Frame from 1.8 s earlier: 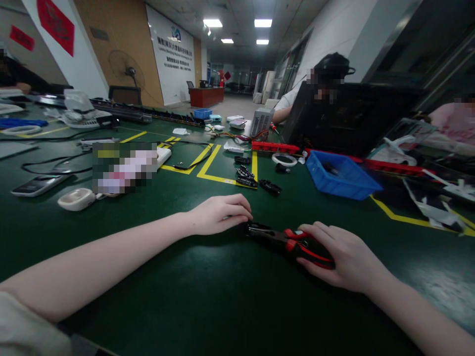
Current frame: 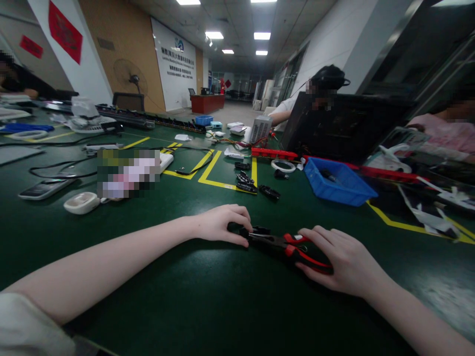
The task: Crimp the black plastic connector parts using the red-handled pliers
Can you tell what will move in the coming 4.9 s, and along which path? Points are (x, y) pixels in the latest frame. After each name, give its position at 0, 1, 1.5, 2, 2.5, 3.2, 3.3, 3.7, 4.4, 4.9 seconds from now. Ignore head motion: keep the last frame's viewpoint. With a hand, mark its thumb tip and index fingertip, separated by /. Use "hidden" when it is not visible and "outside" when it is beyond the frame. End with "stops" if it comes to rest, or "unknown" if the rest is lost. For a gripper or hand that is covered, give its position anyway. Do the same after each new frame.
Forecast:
right hand: (300, 258)/(298, 234) (300, 257)/(297, 234) (301, 257)/(298, 233) (299, 253)/(290, 227) (302, 248)/(296, 227) (293, 251)/(289, 230) (292, 252)/(289, 231) (292, 256)/(289, 236) stops

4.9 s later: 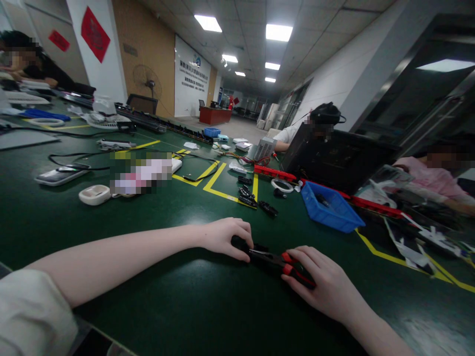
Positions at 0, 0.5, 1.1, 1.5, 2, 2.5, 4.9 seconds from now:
left hand: (248, 262)/(251, 252) (248, 264)/(251, 253) (248, 265)/(252, 253) (248, 265)/(252, 253) (248, 265)/(251, 253) (248, 266)/(251, 254) (280, 295)/(295, 308)

